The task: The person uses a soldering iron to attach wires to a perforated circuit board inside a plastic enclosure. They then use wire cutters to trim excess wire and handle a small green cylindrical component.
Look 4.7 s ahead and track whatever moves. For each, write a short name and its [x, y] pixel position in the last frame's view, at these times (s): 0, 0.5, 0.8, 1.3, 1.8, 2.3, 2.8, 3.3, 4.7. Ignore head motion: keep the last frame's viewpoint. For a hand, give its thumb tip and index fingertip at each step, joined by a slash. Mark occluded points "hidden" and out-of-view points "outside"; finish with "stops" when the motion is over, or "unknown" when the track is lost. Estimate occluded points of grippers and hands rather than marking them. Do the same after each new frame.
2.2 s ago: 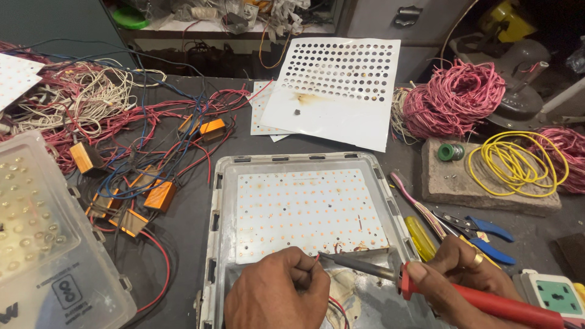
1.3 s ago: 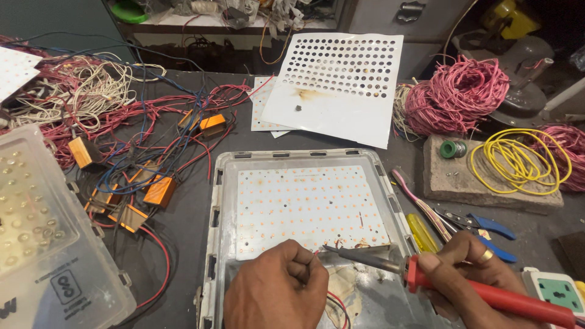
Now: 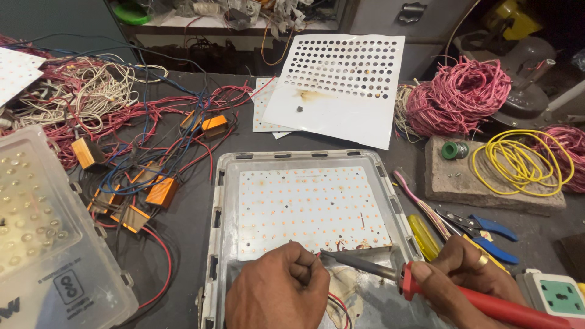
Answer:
right hand: [415, 272]/[437, 279] [427, 264]/[445, 273] [427, 268]/[446, 272] [418, 268]/[436, 279] [414, 276]/[434, 283] [411, 278]/[432, 285] [418, 274]/[433, 285] [417, 274]/[434, 283] [418, 282]/[438, 285]

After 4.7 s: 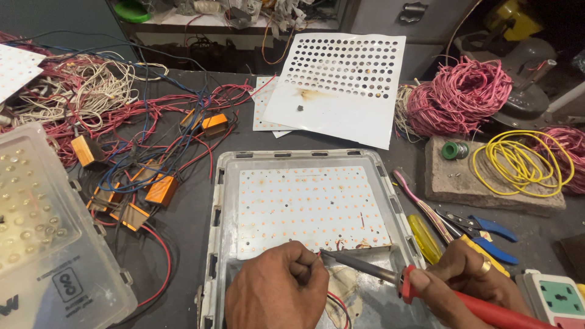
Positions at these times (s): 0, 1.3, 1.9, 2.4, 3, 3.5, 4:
red-handled soldering iron: [408, 284] [464, 255] [460, 256] [518, 235] outside hidden hidden
orange LED driver with red and black wires: [335, 302] [341, 301] [341, 299] [333, 315] [333, 315] [333, 315] outside
left hand: [319, 269]/[313, 275] [323, 268]/[315, 276] [327, 266]/[315, 272] [284, 225]/[273, 238] [250, 240]/[235, 243] [267, 289]/[254, 282] [250, 325]/[240, 303]
right hand: [419, 281]/[439, 285] [485, 245]/[496, 262] [480, 248]/[492, 261] [549, 241]/[536, 246] outside outside unknown

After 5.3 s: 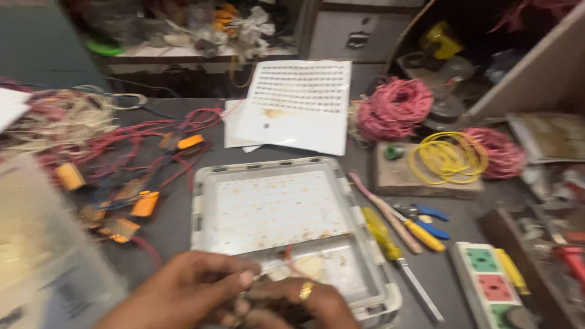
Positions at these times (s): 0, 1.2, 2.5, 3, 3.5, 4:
orange LED driver with red and black wires: [274, 297] outside outside outside outside outside
left hand: [247, 282]/[257, 284] outside/[185, 326] outside outside outside outside
right hand: [262, 315]/[255, 294] outside outside outside outside/[246, 319] outside/[203, 322]

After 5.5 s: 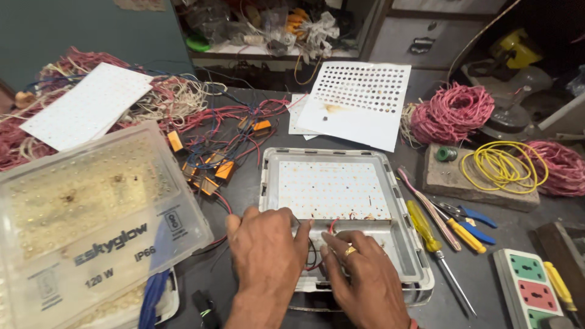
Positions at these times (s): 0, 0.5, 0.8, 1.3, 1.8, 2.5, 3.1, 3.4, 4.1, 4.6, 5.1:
blue-handled wire cutters: [469, 219] [469, 219] [469, 219] [469, 219] [469, 219] [469, 219] [469, 219] [469, 219] [469, 219] [469, 219] [458, 210]
orange LED driver with red and black wires: [314, 256] [316, 260] [316, 262] [324, 253] [268, 260] [265, 268] [264, 264] [265, 261] [262, 261] [271, 260] [272, 262]
left hand: [308, 226]/[289, 227] [309, 226]/[297, 215] [314, 233]/[300, 222] [319, 244]/[311, 240] [334, 254]/[333, 241] [334, 244]/[329, 234] [335, 234]/[327, 231] [327, 227]/[322, 220] [335, 240]/[322, 241] [348, 236]/[340, 232] [349, 230]/[346, 231]
right hand: [325, 256]/[324, 235] [329, 254]/[331, 238] [336, 250]/[339, 243] [337, 246]/[338, 225] [406, 219]/[408, 210] [429, 216]/[428, 215] [440, 221]/[454, 212] [436, 222]/[449, 209] [396, 224]/[396, 214] [408, 218]/[409, 213] [451, 216]/[460, 200]

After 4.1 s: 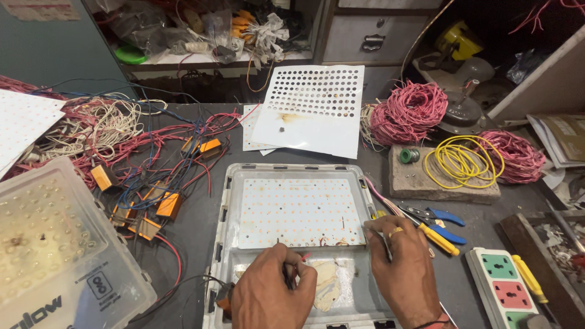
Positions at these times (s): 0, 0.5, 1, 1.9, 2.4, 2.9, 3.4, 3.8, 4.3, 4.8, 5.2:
blue-handled wire cutters: [438, 221] [438, 221] [432, 211] [415, 231] [375, 233] [427, 217] [333, 240] [329, 248] stops
left hand: [307, 263]/[294, 265] [320, 258]/[312, 253] [321, 251]/[318, 252] [310, 248]/[310, 247] [304, 241]/[309, 238] [304, 245]/[308, 241] [305, 243]/[312, 237] [309, 244]/[315, 239] [313, 247]/[319, 243] stops
right hand: [370, 237]/[370, 226] [383, 228]/[383, 222] [426, 218]/[433, 201] [432, 198]/[405, 199] [366, 223]/[367, 225] [404, 209]/[400, 208] [330, 243]/[328, 206] [327, 254]/[319, 210] [324, 251]/[329, 235] [324, 251]/[323, 217] [323, 250]/[324, 214]

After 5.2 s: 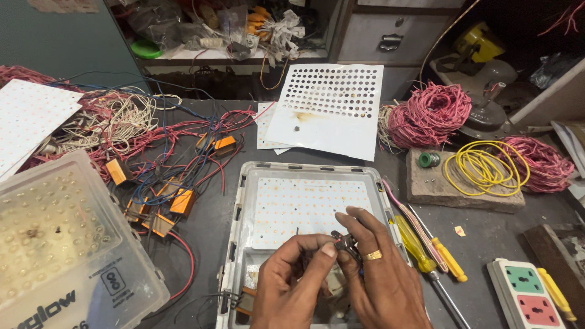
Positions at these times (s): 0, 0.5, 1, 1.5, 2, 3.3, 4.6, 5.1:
blue-handled wire cutters: [352, 251] [400, 229] [401, 250] [353, 247] [348, 246] [346, 248] [427, 213] [375, 230]
orange LED driver with red and black wires: [246, 302] [246, 301] [246, 302] [243, 303] [244, 303] [245, 301] [246, 295] [259, 291]
left hand: [330, 251]/[336, 248] [333, 255]/[339, 253] [328, 249]/[333, 242] [323, 246]/[330, 239] [328, 248]/[334, 243] [326, 248]/[334, 248] [341, 260]/[342, 254] [364, 282]/[360, 280]
right hand: [342, 254]/[344, 217] [389, 223]/[390, 220] [387, 228]/[386, 215] [344, 249]/[347, 223] [341, 249]/[346, 226] [339, 253]/[347, 236] [435, 199]/[414, 211] [355, 239]/[347, 247]

